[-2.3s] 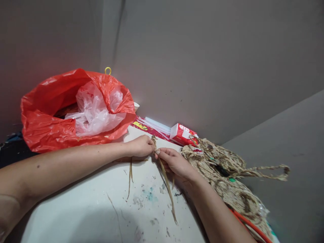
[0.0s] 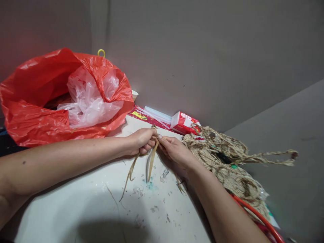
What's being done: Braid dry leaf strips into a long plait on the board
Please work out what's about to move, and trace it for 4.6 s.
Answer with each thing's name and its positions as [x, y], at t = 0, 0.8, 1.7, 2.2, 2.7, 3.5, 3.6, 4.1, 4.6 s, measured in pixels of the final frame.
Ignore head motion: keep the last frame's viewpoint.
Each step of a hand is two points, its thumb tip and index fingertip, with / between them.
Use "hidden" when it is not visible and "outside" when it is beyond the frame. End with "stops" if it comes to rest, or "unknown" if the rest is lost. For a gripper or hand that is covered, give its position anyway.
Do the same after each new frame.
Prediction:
left hand: [159, 137]/[153, 138] [155, 135]/[156, 135] [156, 136]/[155, 138] [153, 139]/[153, 142] [153, 142]/[156, 149] [156, 132]/[158, 137] [158, 137]/[158, 143] [155, 140]/[158, 146] [158, 142]/[155, 144]
right hand: [156, 135]/[165, 148] [157, 134]/[164, 146] [155, 138]/[160, 149] [152, 139]/[153, 148] [155, 141]/[157, 150] [159, 136]/[161, 143] [158, 137]/[165, 145] [157, 141]/[161, 148] [158, 144]/[156, 150]

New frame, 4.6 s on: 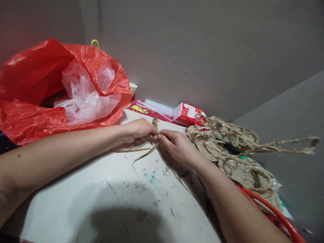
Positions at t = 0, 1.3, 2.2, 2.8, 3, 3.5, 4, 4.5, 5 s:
dry leaf braid with loose ends: [156, 132] [157, 128] [156, 127] [157, 128] [157, 128] [158, 130] [158, 130] [159, 132] [163, 128]
left hand: [159, 135]/[156, 137] [162, 131]/[157, 135] [158, 129]/[156, 132] [160, 131]/[158, 135] [161, 131]/[158, 135] [158, 137]/[159, 143] [159, 140]/[161, 142] [155, 133]/[152, 138] [147, 129]/[143, 132]
right hand: [159, 137]/[157, 143] [158, 127]/[158, 134] [167, 129]/[167, 132] [157, 131]/[159, 138] [159, 130]/[165, 138] [157, 132]/[163, 139] [157, 134]/[167, 141] [160, 137]/[164, 141] [167, 131]/[173, 134]

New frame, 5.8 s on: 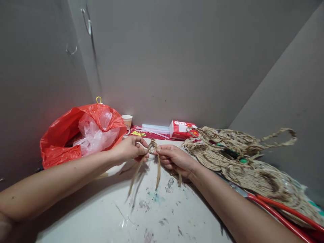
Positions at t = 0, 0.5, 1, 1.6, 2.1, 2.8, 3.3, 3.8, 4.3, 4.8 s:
straight dry leaf strip: [136, 174] [147, 176] hidden hidden hidden hidden hidden hidden hidden hidden
left hand: [149, 151]/[147, 150] [154, 152]/[153, 152] [151, 152]/[157, 154] [155, 151]/[155, 156] [155, 152]/[151, 155] [154, 154]/[152, 156] [155, 154]/[151, 156] [154, 153]/[151, 154] [154, 152]/[149, 154] [156, 152]/[154, 158]
right hand: [155, 151]/[156, 154] [153, 150]/[161, 155] [154, 150]/[160, 155] [154, 153]/[158, 156] [153, 153]/[158, 158] [157, 156]/[159, 163] [155, 158]/[155, 167] [139, 192]/[146, 200] [154, 147]/[156, 153] [151, 150]/[159, 157]

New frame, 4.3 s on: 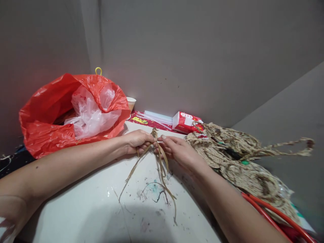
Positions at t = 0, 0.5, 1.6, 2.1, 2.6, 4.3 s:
left hand: [157, 141]/[153, 143] [160, 143]/[158, 149] [152, 138]/[155, 141] [152, 146]/[155, 153] [157, 147]/[152, 152] [155, 147]/[157, 152]
right hand: [160, 137]/[160, 144] [156, 140]/[163, 149] [155, 144]/[156, 147] [154, 148]/[155, 155] [160, 149]/[160, 158] [156, 147]/[163, 153]

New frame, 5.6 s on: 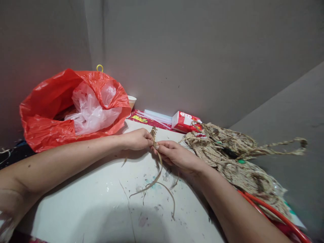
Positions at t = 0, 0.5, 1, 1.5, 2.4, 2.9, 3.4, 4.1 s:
left hand: [153, 145]/[155, 152] [157, 147]/[152, 152] [158, 146]/[153, 149] [160, 145]/[156, 148] [154, 153]/[158, 160] [149, 138]/[149, 142] [153, 146]/[153, 154] [156, 149]/[151, 153]
right hand: [154, 147]/[156, 154] [159, 149]/[159, 158] [152, 160]/[152, 169] [158, 135]/[159, 146] [153, 144]/[163, 156] [153, 148]/[155, 149] [152, 150]/[153, 156] [156, 152]/[156, 163]

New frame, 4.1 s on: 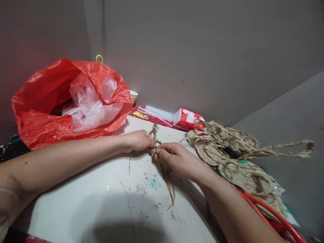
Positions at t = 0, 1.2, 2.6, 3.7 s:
dry leaf braid with loose ends: [155, 140] [156, 137] [149, 140] [148, 135]
thin curved leaf strip: [173, 188] [173, 188] [158, 177] [134, 209]
left hand: [158, 147]/[153, 151] [156, 136]/[151, 136] [153, 145]/[145, 140] [153, 141]/[144, 137]
right hand: [158, 151]/[157, 161] [169, 163]/[172, 167] [165, 167]/[165, 165] [178, 150]/[174, 159]

